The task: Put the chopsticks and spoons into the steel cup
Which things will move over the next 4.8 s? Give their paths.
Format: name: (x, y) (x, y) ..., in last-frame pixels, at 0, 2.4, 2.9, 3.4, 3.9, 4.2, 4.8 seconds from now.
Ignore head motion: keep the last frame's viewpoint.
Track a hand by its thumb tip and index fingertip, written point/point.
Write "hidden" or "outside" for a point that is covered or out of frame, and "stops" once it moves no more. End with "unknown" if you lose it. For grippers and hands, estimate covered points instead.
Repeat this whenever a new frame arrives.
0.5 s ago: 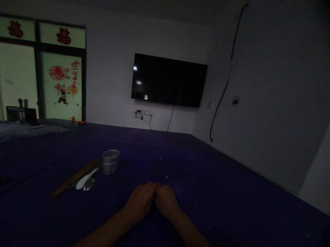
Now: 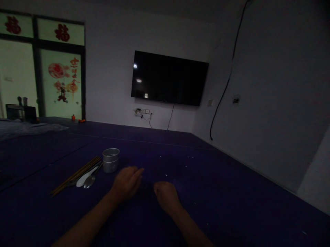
bundle of wooden chopsticks: (77, 175) hidden (76, 173) (73, 171) (69, 169) (75, 152) (143, 165)
right hand: (159, 191)/(154, 195) (159, 191)/(154, 196) (160, 193)/(154, 197) (160, 193)/(153, 197) (159, 193)/(153, 196) (158, 193)/(152, 196) (145, 187)/(146, 170)

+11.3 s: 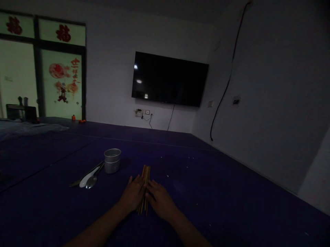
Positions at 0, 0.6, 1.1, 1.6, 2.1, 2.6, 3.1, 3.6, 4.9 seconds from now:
right hand: (146, 195)/(143, 185) (146, 197)/(143, 187) (146, 197)/(142, 186) (147, 197)/(144, 185) (147, 198)/(143, 184) (146, 197)/(144, 184) (146, 196)/(144, 185) (147, 194)/(145, 185) (150, 192)/(149, 191)

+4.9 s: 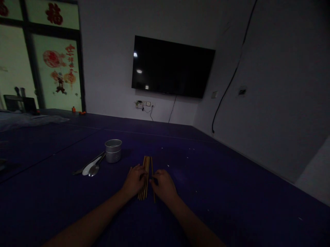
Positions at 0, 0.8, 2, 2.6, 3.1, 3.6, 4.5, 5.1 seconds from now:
right hand: (152, 180)/(151, 179) (157, 181)/(156, 184) (153, 177)/(151, 186) (152, 178)/(147, 182) (151, 181)/(145, 176) (150, 181)/(144, 175) stops

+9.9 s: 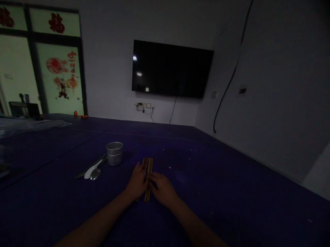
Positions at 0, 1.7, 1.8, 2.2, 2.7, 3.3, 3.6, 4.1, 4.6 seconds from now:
left hand: (147, 178)/(149, 176) (150, 179)/(151, 181) (150, 178)/(151, 178) (144, 175)/(141, 177) (148, 177)/(146, 178) (148, 177)/(149, 170) stops
right hand: (150, 185)/(145, 179) (155, 183)/(151, 183) (154, 183)/(150, 183) (151, 183)/(144, 181) (151, 184)/(144, 178) (151, 184)/(145, 182) (151, 183)/(145, 182) (151, 184)/(145, 182) (152, 184)/(146, 177)

